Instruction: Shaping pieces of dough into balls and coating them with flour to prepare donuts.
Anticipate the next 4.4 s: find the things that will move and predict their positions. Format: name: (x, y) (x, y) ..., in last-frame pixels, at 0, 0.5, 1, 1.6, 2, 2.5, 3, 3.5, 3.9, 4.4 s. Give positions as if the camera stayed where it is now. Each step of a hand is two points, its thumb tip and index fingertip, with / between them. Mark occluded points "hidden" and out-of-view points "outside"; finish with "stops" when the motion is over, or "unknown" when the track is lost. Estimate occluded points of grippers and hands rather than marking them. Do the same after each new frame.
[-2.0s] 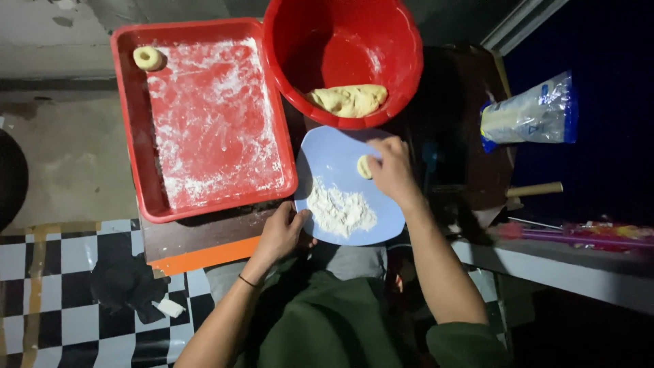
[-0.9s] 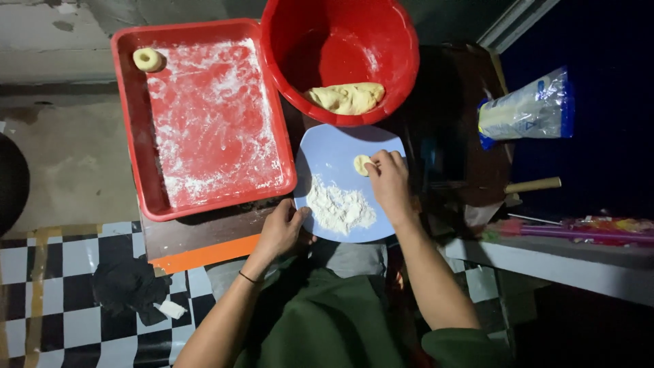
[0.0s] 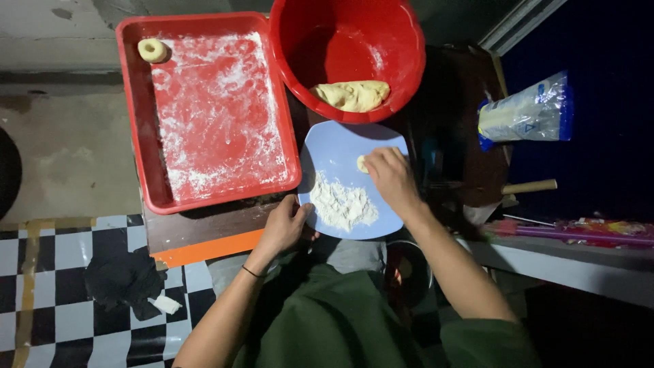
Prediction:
small dough ball: (364, 164) (366, 160) (359, 155) (355, 160) (360, 158) (360, 151) (351, 152) (354, 158) (358, 158) (352, 144)
left hand: (311, 205)/(303, 213) (313, 206)/(303, 214) (314, 203)/(303, 210) (308, 202)/(299, 208) (316, 205)/(306, 212) (334, 210)/(326, 218) (324, 213)/(316, 219) (305, 209)/(294, 216) (306, 207)/(293, 211) (304, 201)/(296, 208)
right hand: (362, 162)/(365, 161) (374, 170)/(367, 159) (361, 158)/(364, 153) (349, 169)/(356, 159) (356, 166)/(358, 159) (357, 158)/(358, 151) (349, 154)/(350, 145) (354, 185)/(345, 158) (368, 153)/(366, 141) (352, 143)/(349, 136)

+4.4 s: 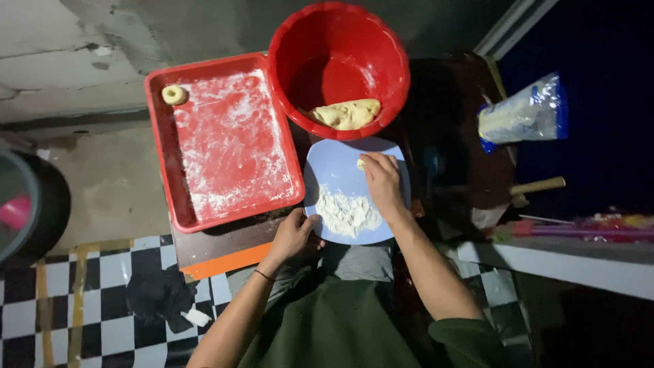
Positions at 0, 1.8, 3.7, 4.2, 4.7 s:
small dough ball: (363, 164) hidden hidden hidden (326, 213)
left hand: (320, 217)/(313, 223) (299, 157)/(348, 133) (323, 177)/(367, 156) (314, 199)/(351, 143) (313, 161)/(344, 168)
right hand: (363, 163)/(360, 156) (289, 237)/(289, 166) (284, 266)/(282, 191) (286, 248)/(287, 183) (331, 254)/(336, 184)

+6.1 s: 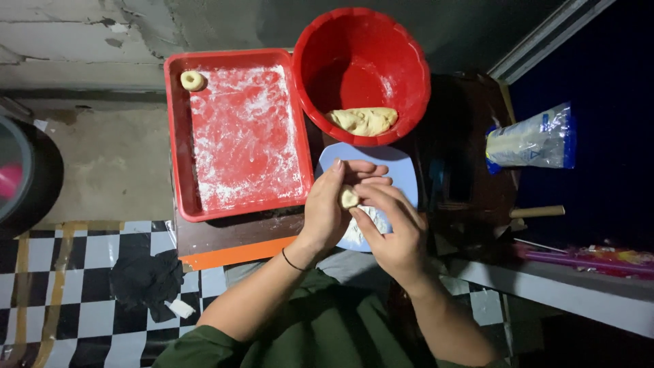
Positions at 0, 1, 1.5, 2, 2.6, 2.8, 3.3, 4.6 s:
left hand: (338, 160)/(372, 163) (329, 161)/(364, 158) (345, 174)/(367, 161) (346, 171)/(367, 161) (341, 170)/(362, 162) (332, 166)/(354, 158) (329, 164)/(358, 162) (323, 156)/(370, 154)
right hand: (347, 203)/(349, 190) (345, 205)/(347, 194) (352, 201)/(354, 195) (346, 200)/(351, 193) (351, 195)/(351, 190) (350, 198)/(352, 189) (348, 217)/(335, 195) (357, 202)/(353, 186)

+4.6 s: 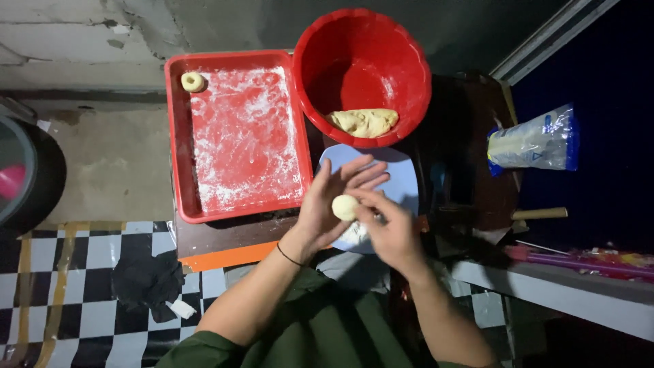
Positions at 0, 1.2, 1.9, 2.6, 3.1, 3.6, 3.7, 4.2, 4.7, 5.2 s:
small dough ball: (345, 208) (348, 198) (343, 197) (335, 191) (348, 199) (362, 191) (364, 193) (377, 180) stops
left hand: (322, 158)/(369, 156) (321, 161)/(358, 156) (321, 162)/(353, 159) (312, 154)/(340, 152) (320, 158)/(361, 139) (358, 202)/(355, 192) (350, 207)/(349, 198) (305, 225)/(303, 225) (305, 224)/(303, 221) (309, 222)/(306, 219)
right hand: (357, 204)/(353, 188) (350, 209)/(357, 198) (346, 202)/(350, 194) (345, 219)/(344, 195) (343, 202)/(348, 180) (362, 196)/(365, 176) (365, 193)/(369, 175) (385, 167)/(381, 159) (384, 176)/(382, 165) (380, 200)/(378, 193)

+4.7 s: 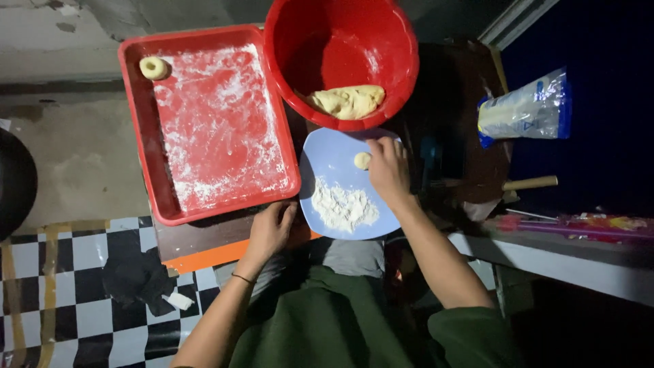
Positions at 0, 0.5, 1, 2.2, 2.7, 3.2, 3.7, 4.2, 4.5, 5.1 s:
right hand: (374, 152)/(371, 141) (370, 178)/(368, 171) (363, 197)/(361, 193) (367, 194)/(356, 167) (377, 195)/(357, 174) (375, 180)/(363, 161) (360, 167)/(358, 155) (365, 164)/(367, 149) (354, 168)/(359, 155) (360, 168)/(358, 153)

